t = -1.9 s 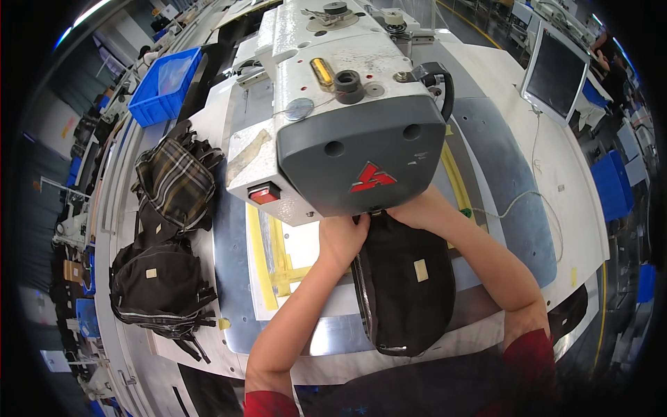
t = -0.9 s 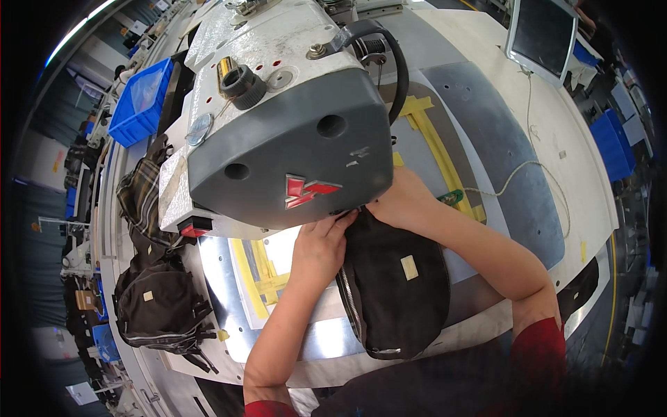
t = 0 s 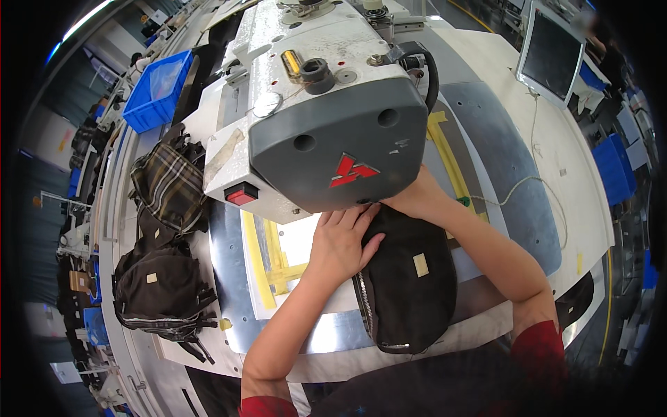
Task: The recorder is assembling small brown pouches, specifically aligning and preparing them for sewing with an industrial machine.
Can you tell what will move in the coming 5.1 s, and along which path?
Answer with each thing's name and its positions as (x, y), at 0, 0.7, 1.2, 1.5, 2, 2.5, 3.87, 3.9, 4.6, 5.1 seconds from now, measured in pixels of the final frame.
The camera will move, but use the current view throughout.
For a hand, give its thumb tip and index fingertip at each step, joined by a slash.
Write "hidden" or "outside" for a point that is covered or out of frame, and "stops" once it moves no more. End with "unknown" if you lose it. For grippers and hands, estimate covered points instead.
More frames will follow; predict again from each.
left hand: (377, 232)/(375, 203) (380, 234)/(375, 204) (379, 236)/(373, 207) (387, 248)/(374, 216) (386, 257)/(379, 220) (385, 258)/(376, 221) (383, 244)/(366, 215) stops
right hand: (378, 188)/(386, 172) (411, 167)/(406, 162) (391, 203)/(390, 196) (393, 215)/(393, 208) (400, 224)/(398, 215) (399, 223)/(398, 213) (397, 214)/(399, 210) stops

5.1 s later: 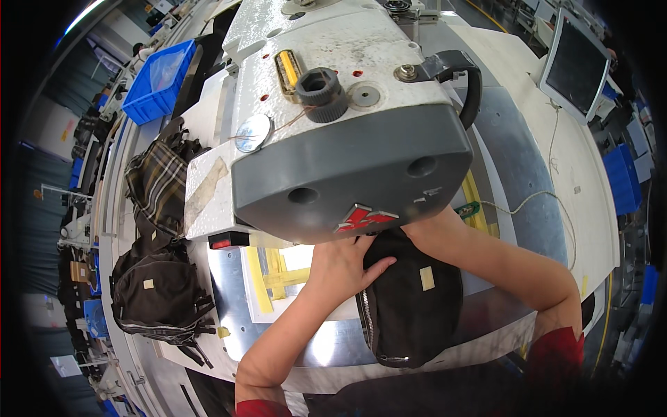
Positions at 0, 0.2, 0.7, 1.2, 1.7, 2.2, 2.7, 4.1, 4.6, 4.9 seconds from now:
dark brown zippered pouch: (412, 294) (412, 296) (408, 303) (398, 304) (395, 306) (395, 308) (398, 302) (406, 323) (392, 372) (389, 372)
green thread snips: (466, 211) (466, 211) (466, 211) (466, 211) (466, 211) (466, 211) (466, 211) (466, 211) (464, 258) (434, 278)
left hand: (391, 259)/(377, 225) (391, 259)/(376, 226) (392, 267)/(383, 231) (392, 260)/(384, 222) (396, 251)/(387, 217) (392, 248)/(384, 214) (392, 246)/(385, 214) (379, 228)/(370, 215) (382, 320)/(392, 302) (383, 319)/(392, 303)
right hand: (405, 225)/(407, 221) (405, 224)/(406, 217) (405, 230)/(399, 217) (409, 222)/(397, 210) (410, 210)/(399, 201) (407, 208)/(400, 202) (407, 203)/(396, 198) (410, 230)/(406, 220) (461, 245)/(453, 234) (435, 254)/(440, 242)

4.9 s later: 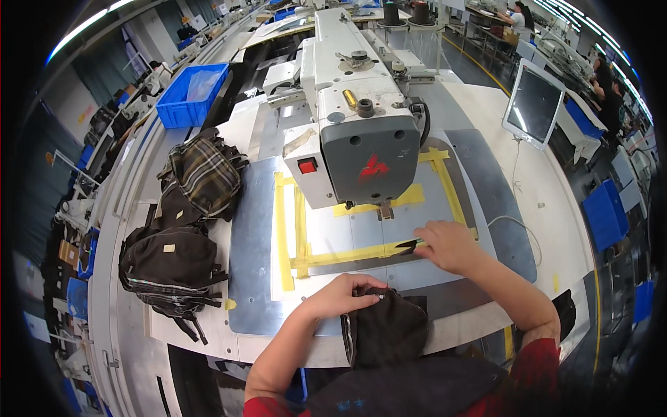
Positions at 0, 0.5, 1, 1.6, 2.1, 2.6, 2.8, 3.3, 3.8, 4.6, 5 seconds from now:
dark brown zippered pouch: (386, 327) (383, 328) (385, 327) (379, 326) (394, 294) (566, 325) (551, 325) (558, 322) stops
green thread snips: (419, 244) (403, 245) (400, 251) (412, 237) (412, 237) (412, 237) (412, 237) (411, 241) (470, 213) (483, 213) (483, 213)
dark brown zippered pouch: (169, 260) (169, 260) (169, 260) (169, 260) (169, 260) (169, 260) (169, 260) (169, 260) (165, 266) (378, 306) (401, 309)
left hand: (377, 298)/(385, 288) (372, 298)/(381, 286) (372, 308)/(379, 298) (360, 311)/(361, 309) (365, 265)/(350, 233) (403, 279)/(408, 261) (381, 281)/(387, 266) (377, 307)/(382, 297) (191, 294)/(189, 282) (374, 259)/(374, 246) (381, 254)/(384, 243)
right hand: (420, 247)/(424, 238) (402, 256)/(415, 242) (396, 260)/(405, 247) (392, 299)/(384, 297) (417, 310)/(409, 297) (568, 331)/(569, 323) (556, 339)/(563, 343) (440, 248)/(432, 241) (474, 218)/(470, 208) (394, 264)/(375, 251) (387, 258)/(391, 254)

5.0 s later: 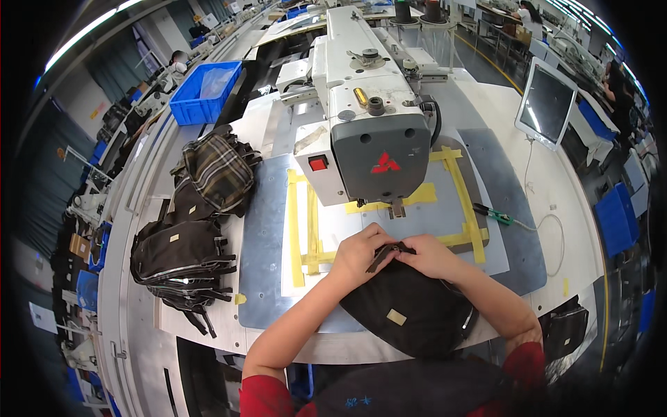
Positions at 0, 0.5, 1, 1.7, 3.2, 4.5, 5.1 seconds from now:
dark brown zippered pouch: (409, 308) (402, 295) (384, 293) (384, 299) (382, 305) stops
left hand: (391, 252)/(394, 241) (374, 247)/(368, 240) (374, 229)/(372, 222) (376, 242)/(371, 236) (372, 250)/(371, 244) stops
right hand: (396, 256)/(401, 253) (408, 248)/(403, 243) (388, 227)/(390, 224) (389, 233)/(390, 229) (391, 257)/(386, 246) (386, 240)/(387, 234) (387, 240)/(389, 239)

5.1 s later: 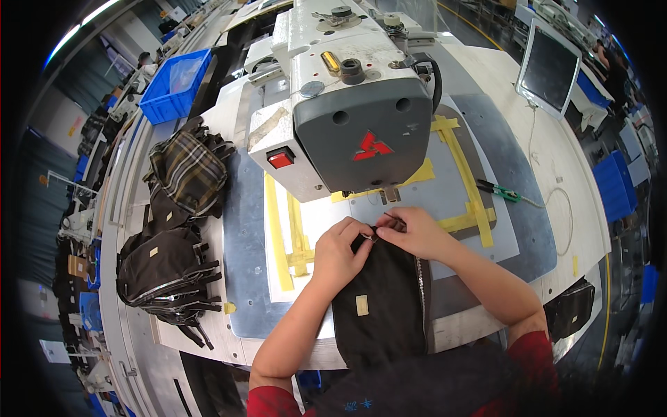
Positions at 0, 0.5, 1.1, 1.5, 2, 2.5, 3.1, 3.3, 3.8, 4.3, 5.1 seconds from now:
right hand: (381, 229)/(383, 226) (386, 237)/(383, 229) (383, 229)/(386, 221) (386, 234)/(385, 228) (382, 227)/(383, 229) (391, 220)/(385, 220) (385, 232)/(389, 226) (387, 240)/(388, 231) (382, 231)/(382, 230) (385, 235)/(383, 229) (386, 236)/(386, 230)

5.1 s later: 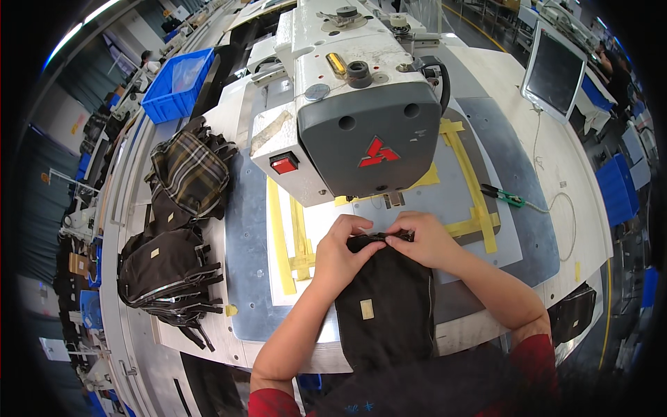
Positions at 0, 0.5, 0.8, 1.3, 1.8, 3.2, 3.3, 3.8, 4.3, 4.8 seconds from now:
left hand: (377, 243)/(370, 230) (369, 248)/(374, 240) (369, 247)/(370, 240) (372, 246)/(377, 242) (376, 237)/(372, 228) (372, 237)/(367, 235) (373, 237)/(368, 235) (371, 244)/(374, 237) (376, 241)/(372, 231) (370, 236)/(366, 233)

